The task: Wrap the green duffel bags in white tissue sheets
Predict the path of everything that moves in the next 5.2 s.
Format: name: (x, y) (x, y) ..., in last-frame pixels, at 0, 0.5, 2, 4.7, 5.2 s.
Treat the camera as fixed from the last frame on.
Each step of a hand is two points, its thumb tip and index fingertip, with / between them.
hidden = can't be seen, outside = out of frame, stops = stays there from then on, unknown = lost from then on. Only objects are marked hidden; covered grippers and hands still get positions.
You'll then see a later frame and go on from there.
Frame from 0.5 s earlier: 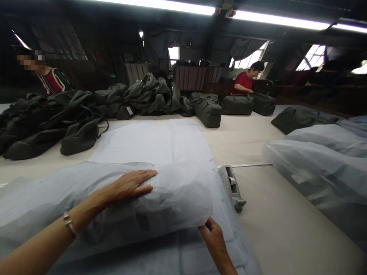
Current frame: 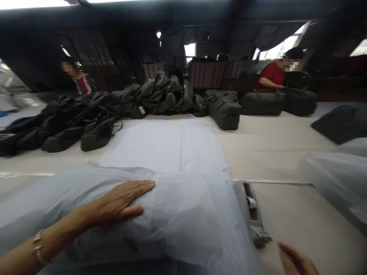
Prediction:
green duffel bag wrapped in white tissue: (115, 218) (116, 213) (91, 201) outside (38, 210)
left hand: (143, 210)/(155, 186) (145, 213)/(157, 188) (144, 210)/(153, 187) outside (21, 205)/(53, 199)

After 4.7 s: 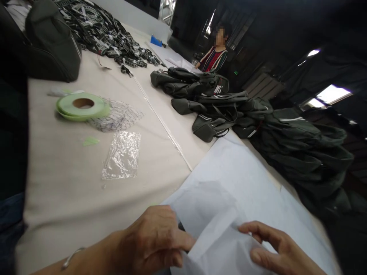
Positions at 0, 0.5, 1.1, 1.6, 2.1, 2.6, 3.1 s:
green duffel bag wrapped in white tissue: (209, 237) (208, 231) (202, 221) (202, 224) (204, 237) (203, 242) (234, 267)
left hand: (179, 263)/(194, 249) (187, 190)/(191, 192) (175, 229)/(170, 236) (180, 228)/(169, 238) (197, 202)/(189, 177) (205, 188)/(196, 176) outside

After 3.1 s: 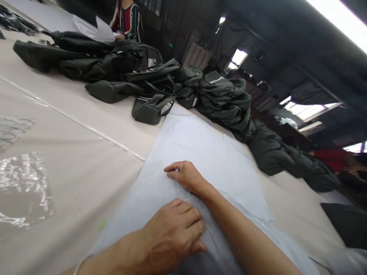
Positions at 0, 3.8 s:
green duffel bag wrapped in white tissue: (183, 233) (210, 260)
left hand: (209, 250)/(204, 239) (224, 227)/(215, 207)

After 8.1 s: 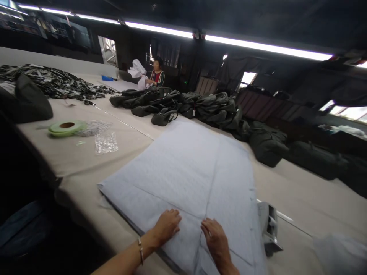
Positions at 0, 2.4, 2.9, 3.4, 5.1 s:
white tissue sheet: (186, 187) (195, 158) (189, 159) stops
left hand: (178, 231)/(182, 220) (184, 178)/(190, 168) (183, 172)/(190, 170) (179, 173)/(184, 168) (195, 162)/(196, 154)

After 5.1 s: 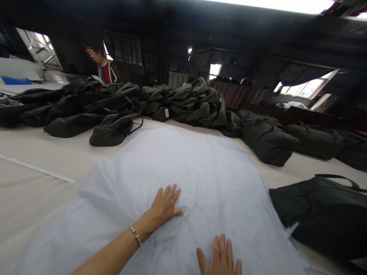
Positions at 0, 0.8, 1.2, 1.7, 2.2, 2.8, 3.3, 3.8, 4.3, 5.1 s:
white tissue sheet: (172, 202) (172, 198) (175, 201) (175, 203) (175, 203) (175, 202) (176, 204) (176, 204) (175, 204) (183, 212)
left hand: (181, 212)/(180, 190) (164, 239)/(171, 206) (159, 256)/(171, 214) (159, 265)/(173, 220) (159, 273)/(174, 223) (184, 231)/(182, 208) (189, 216)/(189, 198) (189, 218)/(190, 200) (189, 222)/(190, 201) (186, 215)/(190, 201)

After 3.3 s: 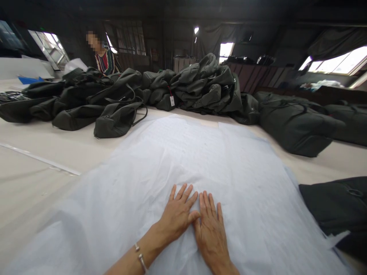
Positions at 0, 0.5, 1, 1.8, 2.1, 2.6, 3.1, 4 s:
white tissue sheet: (183, 199) (184, 199) (182, 199) (192, 208) (193, 215) (180, 229) (181, 215) (176, 200)
left hand: (199, 213)/(198, 193) (199, 216)/(200, 195) (199, 220)/(200, 196) (196, 212)/(200, 196) (195, 211)/(199, 195) (197, 215)/(200, 197) (202, 224)/(201, 198) (203, 224)/(201, 197)

